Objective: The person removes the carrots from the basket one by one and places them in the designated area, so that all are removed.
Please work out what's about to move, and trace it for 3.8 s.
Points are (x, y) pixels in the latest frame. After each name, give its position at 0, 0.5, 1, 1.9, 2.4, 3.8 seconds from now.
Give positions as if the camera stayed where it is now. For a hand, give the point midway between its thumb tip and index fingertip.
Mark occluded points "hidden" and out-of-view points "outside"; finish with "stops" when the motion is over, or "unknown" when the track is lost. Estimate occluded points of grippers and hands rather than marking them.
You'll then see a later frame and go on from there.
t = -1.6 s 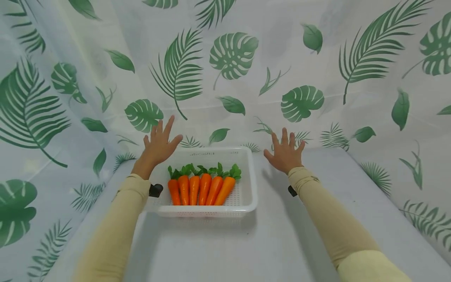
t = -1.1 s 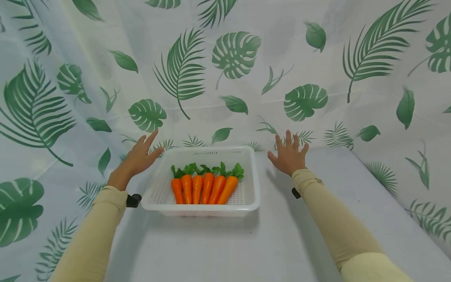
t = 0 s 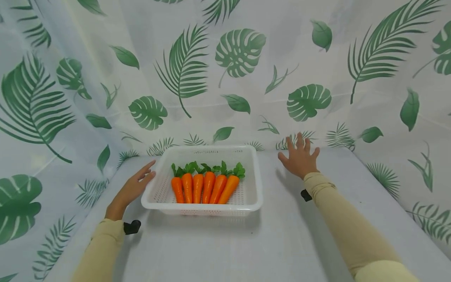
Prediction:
right hand: (292, 146) (295, 144) (297, 145) (295, 138) (277, 136) (240, 160)

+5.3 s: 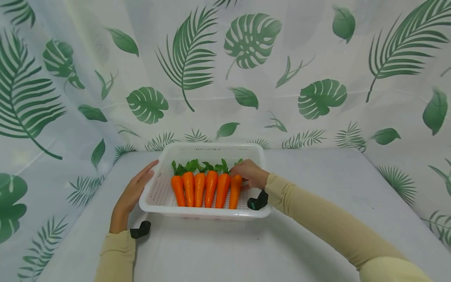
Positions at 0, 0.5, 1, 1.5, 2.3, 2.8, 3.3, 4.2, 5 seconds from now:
light orange carrot with green top: (235, 190) (234, 191) (233, 189) (230, 185) (242, 169) (261, 167) (280, 168) (286, 181) (280, 190)
right hand: (238, 174) (238, 175) (238, 170) (238, 165) (248, 153) (267, 149) (286, 150) (289, 163) (283, 172)

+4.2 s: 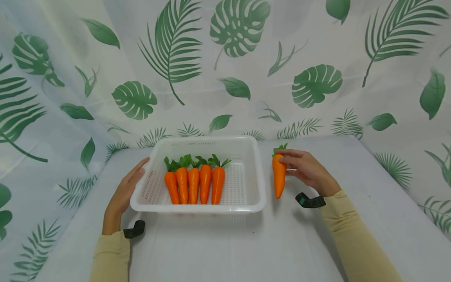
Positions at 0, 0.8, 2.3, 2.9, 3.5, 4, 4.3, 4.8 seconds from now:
light orange carrot with green top: (279, 174) (275, 184) (280, 186) (270, 187) stops
right hand: (284, 155) (278, 164) (283, 157) (290, 152) (300, 136) (283, 124) (270, 120) (252, 122)

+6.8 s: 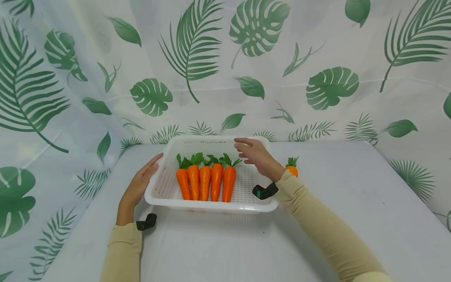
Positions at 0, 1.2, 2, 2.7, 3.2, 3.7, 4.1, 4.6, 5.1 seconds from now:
deep orange carrot with green leaves: (229, 183) (230, 183) (230, 184) (229, 183) (228, 182) (227, 180) (226, 178) (227, 175) (227, 171)
right hand: (242, 143) (239, 163) (237, 168) (237, 169) (236, 167) (236, 164) (237, 161) (237, 155) (239, 150)

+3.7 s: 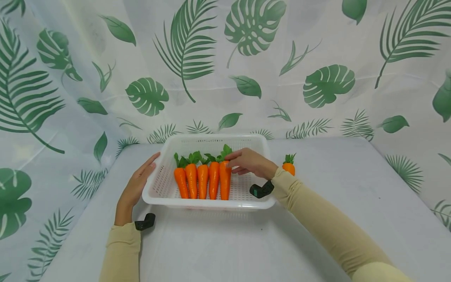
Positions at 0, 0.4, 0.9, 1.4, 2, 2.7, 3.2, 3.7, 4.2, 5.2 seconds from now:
deep orange carrot with green leaves: (225, 179) (224, 177) (224, 175) (225, 171) (230, 168) (253, 161) (267, 161) (285, 167) (296, 175) (307, 179)
right hand: (233, 163) (234, 160) (234, 154) (236, 149) (242, 146) (265, 138) (278, 137) (295, 143) (308, 153) (319, 158)

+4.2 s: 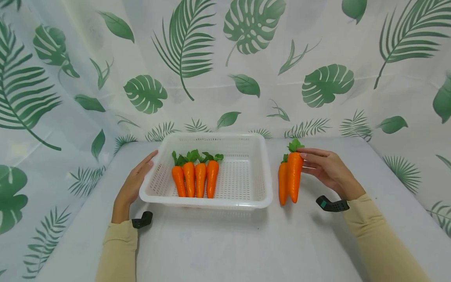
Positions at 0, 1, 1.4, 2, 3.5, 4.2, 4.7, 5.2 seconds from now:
deep orange carrot with green leaves: (294, 175) (304, 178) (303, 180) (300, 181) stops
right hand: (306, 153) (317, 158) (312, 160) (311, 160) (313, 156) (324, 144) (319, 136) (304, 126)

